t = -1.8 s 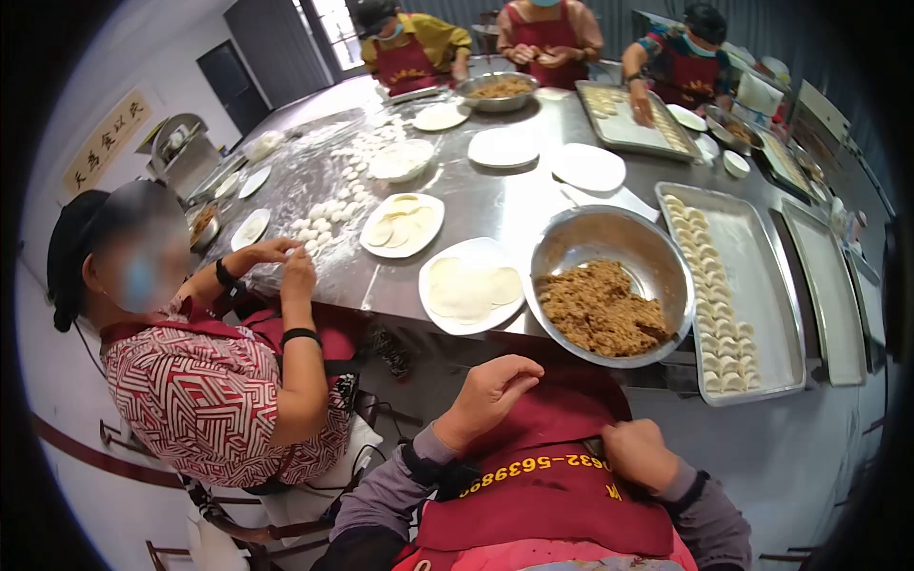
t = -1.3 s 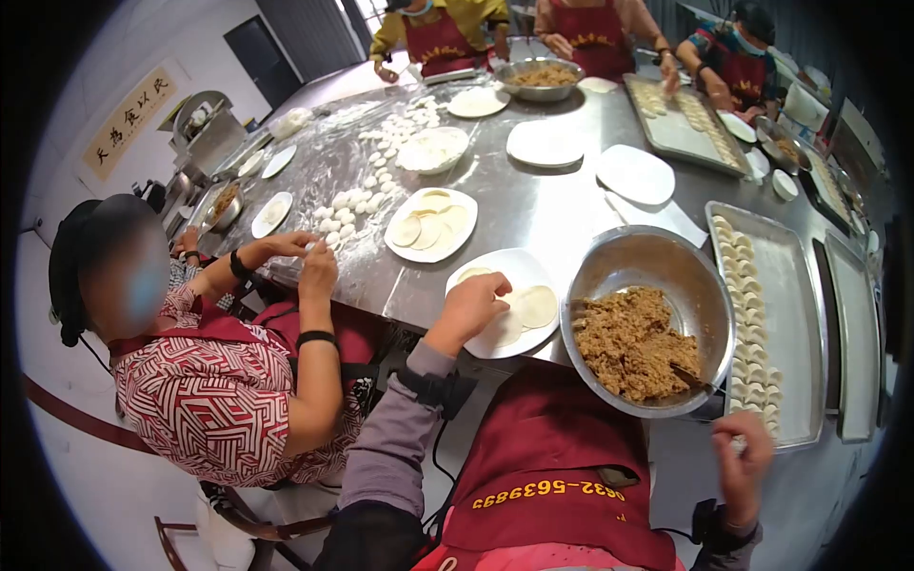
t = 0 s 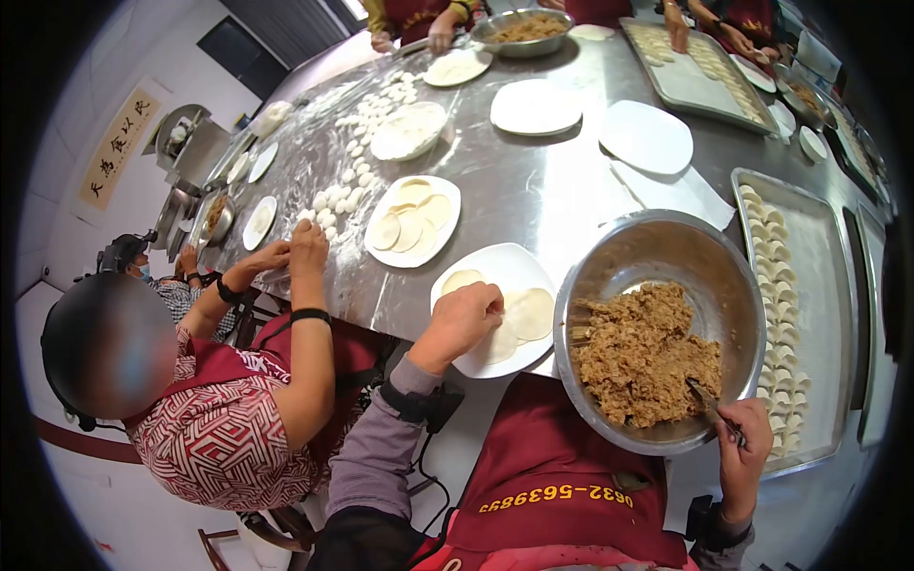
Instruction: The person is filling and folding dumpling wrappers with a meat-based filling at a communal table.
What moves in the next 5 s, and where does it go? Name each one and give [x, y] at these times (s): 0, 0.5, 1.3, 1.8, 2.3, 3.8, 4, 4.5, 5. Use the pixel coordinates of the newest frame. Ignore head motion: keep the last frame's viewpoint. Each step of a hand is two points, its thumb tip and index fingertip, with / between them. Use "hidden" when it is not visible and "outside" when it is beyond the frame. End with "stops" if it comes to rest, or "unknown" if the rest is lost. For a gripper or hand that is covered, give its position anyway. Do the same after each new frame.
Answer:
round dough wrapper (first dumpling): [497, 340] [495, 344] [474, 327] [377, 253] [485, 345] [613, 397] [666, 416] [658, 436] [524, 349]
flat metal filling spatula: [711, 407] [712, 408] [728, 384] [726, 381] [729, 378] [730, 363] [733, 388] [637, 420] [736, 371]
left hand: [498, 319]/[494, 314] [499, 332]/[491, 320] [462, 327]/[468, 304] [342, 288]/[418, 241] [475, 333]/[481, 312] [536, 366]/[578, 341] [589, 365]/[636, 343] [582, 369]/[643, 353] [435, 329]/[491, 292]
right hand: [721, 424]/[726, 411] [719, 424]/[726, 411] [760, 406]/[758, 400] [763, 402]/[756, 394] [761, 404]/[760, 394] [766, 364]/[755, 356] [776, 415]/[771, 397] [643, 495]/[640, 483] [769, 389]/[765, 379]

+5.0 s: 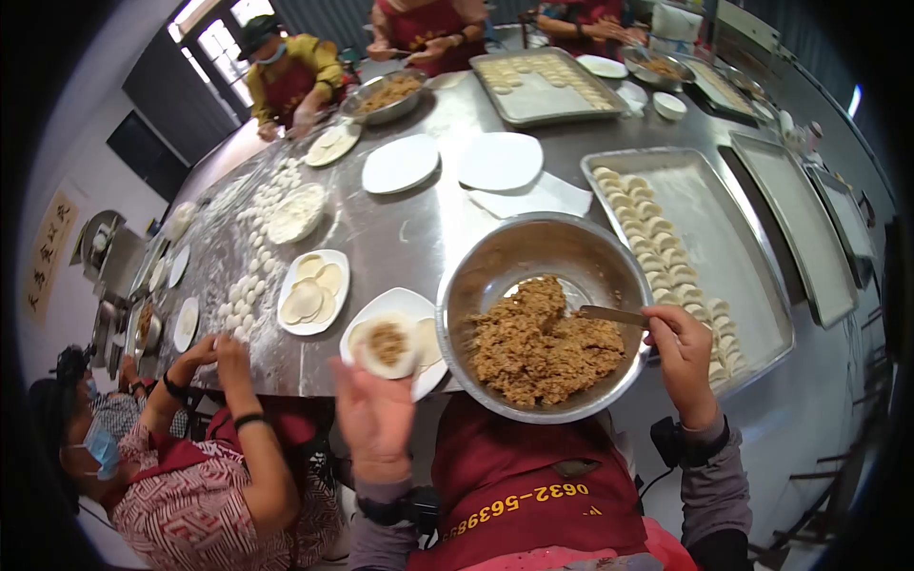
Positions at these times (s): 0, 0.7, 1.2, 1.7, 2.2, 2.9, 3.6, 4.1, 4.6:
round dough wrapper (first dumpling): [386, 344] [419, 375] [487, 371] [470, 369] [454, 373] [521, 404] [530, 413] [517, 417] [523, 415]
flat metal filling spatula: [617, 317] [591, 335] [574, 340] [533, 380] [594, 350] [626, 355] stops
left hand: [329, 357]/[370, 321] [365, 376]/[402, 350] [425, 367]/[476, 342] [406, 365]/[464, 338] [392, 371]/[441, 345] [478, 393]/[520, 371] [539, 438]/[534, 386] [519, 433]/[513, 390] [525, 435]/[521, 392]
right hand: [655, 317]/[648, 311] [622, 323]/[611, 319] [640, 359]/[629, 346] [587, 424]/[575, 410] [655, 360]/[644, 350] [577, 423]/[573, 407] [543, 421]/[547, 413] [568, 405]/[568, 389] [550, 424]/[556, 410]

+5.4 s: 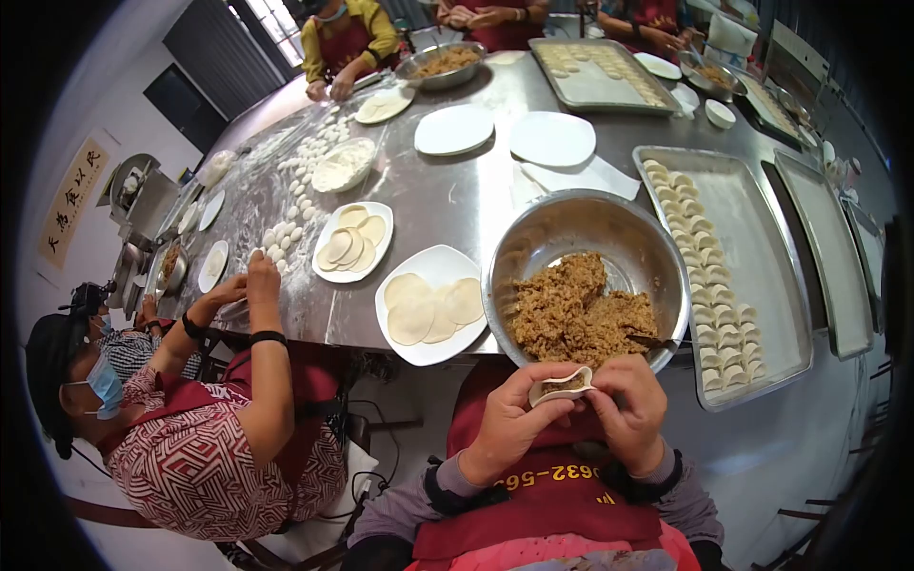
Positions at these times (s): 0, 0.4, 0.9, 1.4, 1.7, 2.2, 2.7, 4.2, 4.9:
left hand: [568, 404]/[570, 367] [562, 397]/[570, 366] [566, 404]/[566, 362] [564, 408]/[576, 374] [561, 399]/[544, 339] [562, 403]/[567, 361] [559, 395]/[569, 359] [554, 390]/[563, 358] [556, 394]/[559, 348]
right hand: [591, 385]/[597, 373] [584, 396]/[589, 387] [582, 394]/[587, 385] [579, 393]/[591, 387] [576, 395]/[583, 387] [579, 387]/[586, 377] [571, 396]/[580, 387] [569, 392]/[577, 382] [570, 392]/[576, 372]

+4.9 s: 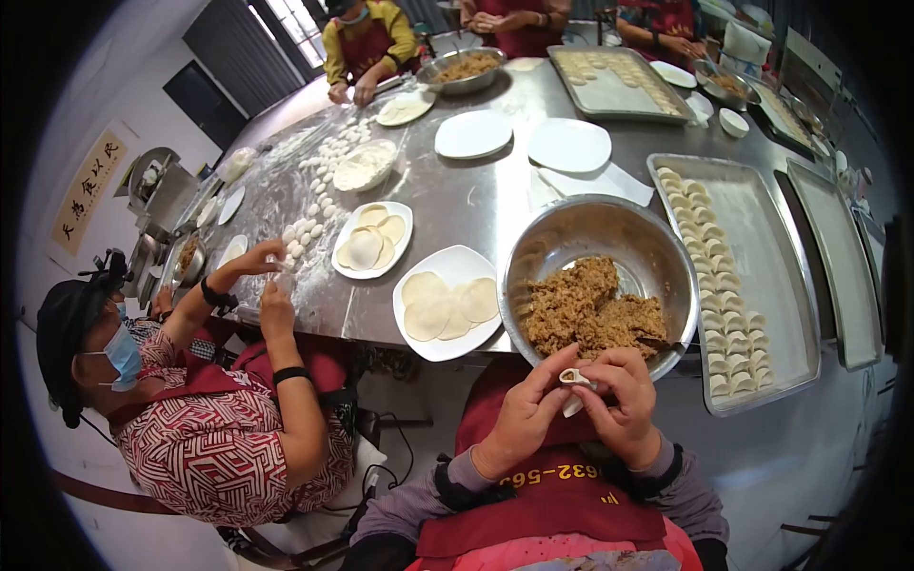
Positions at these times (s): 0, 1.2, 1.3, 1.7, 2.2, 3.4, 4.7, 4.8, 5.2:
round dough wrapper (first dumpling): [574, 387] [576, 392] [576, 391] [575, 393] [578, 399] [587, 414] [594, 382] [595, 382] [587, 389]
left hand: [565, 390]/[569, 345] [568, 394]/[576, 354] [567, 395]/[574, 356] [572, 397]/[578, 357] [579, 409]/[588, 365] [580, 409]/[587, 376] [546, 364]/[590, 349] [544, 362]/[592, 352] [549, 362]/[598, 354]
right hand: [579, 387]/[585, 367] [581, 389]/[588, 370] [581, 389]/[588, 374] [578, 390]/[584, 382] [579, 396]/[585, 385] [583, 401]/[578, 391] [601, 380]/[597, 353] [604, 383]/[600, 348] [601, 381]/[596, 355]

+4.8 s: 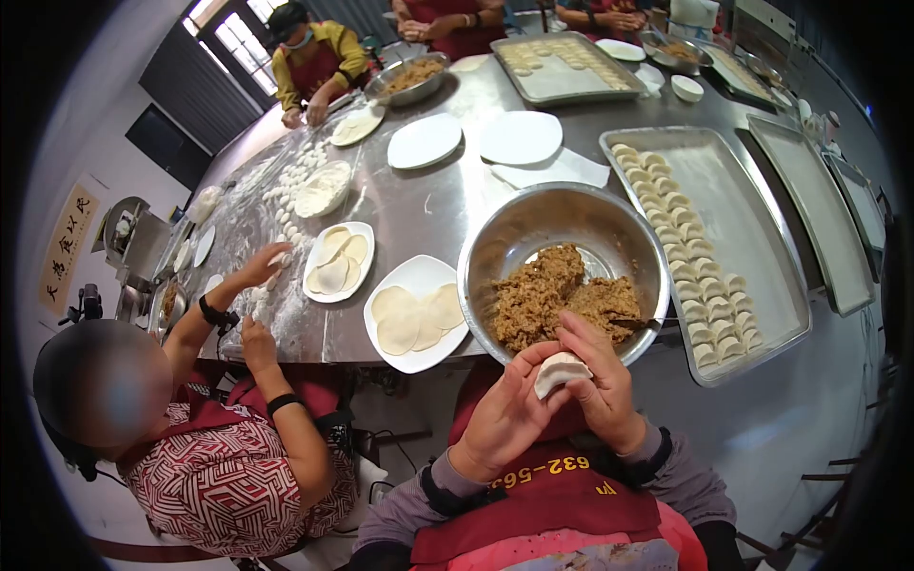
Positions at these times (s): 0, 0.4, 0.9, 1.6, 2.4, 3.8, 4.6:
round dough wrapper (first dumpling): [561, 374] [554, 382] [548, 380] [542, 399] [547, 397] [625, 381] [732, 259]
left hand: [504, 362]/[557, 344] [511, 360]/[564, 344] [497, 356]/[560, 345] [525, 357]/[575, 367] [527, 359]/[574, 367] [563, 328]/[606, 319] [414, 311]/[442, 299]
right hand: [569, 374]/[561, 339] [567, 372]/[559, 347] [557, 379]/[548, 354] [550, 400]/[541, 390] [560, 404]/[551, 397] [617, 388]/[608, 352] [729, 261]/[726, 252]

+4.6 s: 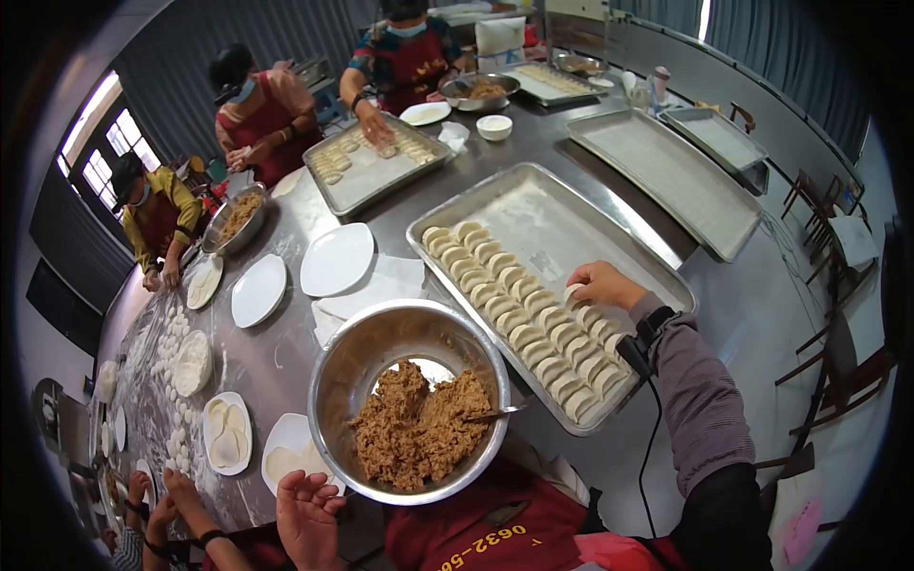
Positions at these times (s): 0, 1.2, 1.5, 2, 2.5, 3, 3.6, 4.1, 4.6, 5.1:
round dough wrapper (second dumpling): [297, 487] [297, 487] [300, 485] [303, 483] [285, 484] [292, 489] [320, 484] [372, 456] [356, 464] [357, 472]
flat metal filling spatula: [494, 414] [494, 414] [501, 414] [492, 426] [478, 405] [451, 383] [475, 389] [400, 458] [404, 452] [399, 462]
left hand: [278, 490]/[296, 471] [243, 493]/[242, 484] [279, 478]/[268, 470] [284, 493]/[278, 496] [264, 493]/[266, 491] [280, 494]/[277, 482] [292, 494]/[297, 465] [297, 477]/[351, 434] [292, 484]/[332, 445] [294, 492]/[335, 453]
right hand: [576, 296]/[570, 287] [589, 300]/[572, 277] [524, 432]/[504, 410] [473, 442]/[468, 436] [502, 405]/[491, 399] [454, 382]/[451, 378] [484, 376]/[473, 378] [441, 512]/[418, 506] [436, 460]/[424, 458] [428, 466]/[415, 461]

